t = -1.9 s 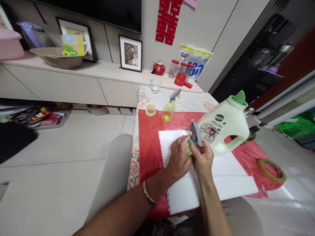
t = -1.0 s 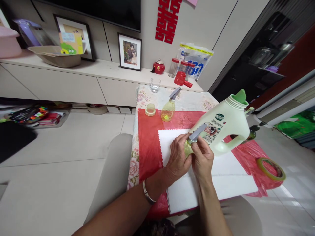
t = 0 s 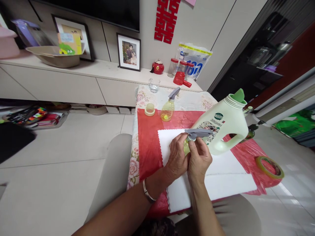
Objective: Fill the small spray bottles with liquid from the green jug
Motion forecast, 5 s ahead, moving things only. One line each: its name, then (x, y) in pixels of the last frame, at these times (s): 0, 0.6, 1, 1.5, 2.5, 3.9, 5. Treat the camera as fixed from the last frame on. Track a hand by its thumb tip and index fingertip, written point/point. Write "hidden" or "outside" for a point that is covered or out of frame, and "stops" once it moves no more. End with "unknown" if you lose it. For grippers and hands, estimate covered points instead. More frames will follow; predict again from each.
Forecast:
left hand: (190, 150)/(187, 135) (189, 142)/(188, 135) (190, 140)/(189, 136) (187, 137)/(187, 136) (188, 137)/(188, 136) (196, 141)/(191, 137) (199, 146)/(194, 135)
right hand: (191, 141)/(194, 137) (191, 143)/(195, 137) (192, 144)/(193, 137) (190, 143)/(191, 136) (190, 142)/(189, 139) (181, 148)/(188, 136) (176, 150)/(187, 137)

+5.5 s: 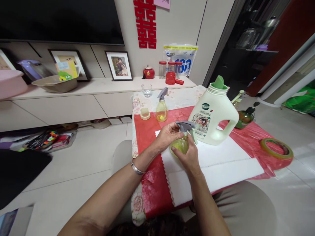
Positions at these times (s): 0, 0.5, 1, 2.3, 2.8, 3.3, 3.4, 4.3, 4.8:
grey trigger spray head: (186, 127) (186, 129) (186, 130) (182, 128) (181, 127) (181, 127) (181, 127) (182, 126) (195, 124)
left hand: (187, 135)/(184, 129) (185, 134)/(184, 131) (189, 137)/(184, 130) (187, 137)/(184, 129) (185, 139)/(182, 128) (185, 139)/(184, 129) (186, 139)/(183, 128) (185, 137)/(186, 133) (177, 135)/(184, 130)
right hand: (173, 146)/(181, 131) (173, 146)/(181, 133) (173, 146)/(180, 133) (173, 147)/(182, 132) (173, 147)/(182, 132) (174, 146)/(182, 132) (174, 146)/(182, 132) (174, 146)/(182, 132) (178, 145)/(189, 130)

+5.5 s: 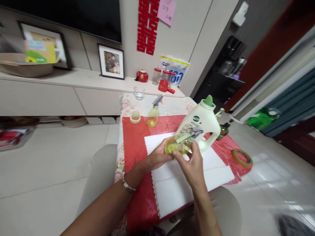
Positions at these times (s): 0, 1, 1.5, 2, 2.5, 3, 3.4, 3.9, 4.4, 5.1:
round yellow spray bottle: (176, 146) (231, 145) (228, 144) stops
grey trigger spray head: (195, 132) (248, 135) (242, 135) stops
small ribbed yellow spray bottle: (153, 117) (153, 117) (153, 117) (153, 117) (154, 115) (160, 121) (168, 142) (170, 147) stops
grey trigger spray head: (157, 101) (157, 101) (157, 101) (157, 101) (158, 101) (161, 99) (171, 125) (178, 131) (176, 129) (175, 133)
left hand: (175, 157)/(179, 137) (176, 155)/(180, 147) (177, 155)/(181, 147) (174, 146)/(174, 140) (160, 121)/(149, 106) (167, 124)/(157, 114) (174, 149)/(165, 134) (177, 151)/(170, 137) (176, 150)/(170, 139) unknown
right hand: (175, 150)/(184, 139) (235, 140)/(236, 140) (231, 138)/(232, 137) unknown

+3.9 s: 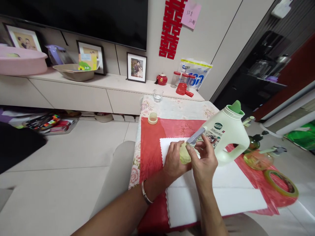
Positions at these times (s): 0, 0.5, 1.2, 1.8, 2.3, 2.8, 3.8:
small ribbed yellow spray bottle: (185, 153) (184, 153) (187, 153) (188, 153) (179, 145) (164, 136) (189, 155)
grey trigger spray head: (195, 137) (194, 134) (193, 138) (217, 136) (255, 128) (183, 142) (176, 142)
right hand: (188, 146)/(201, 135) (187, 143)/(208, 133) (190, 145)/(203, 131) (205, 140)/(219, 127) (232, 136)/(237, 128) (183, 144)/(187, 143) (235, 151)/(238, 141)

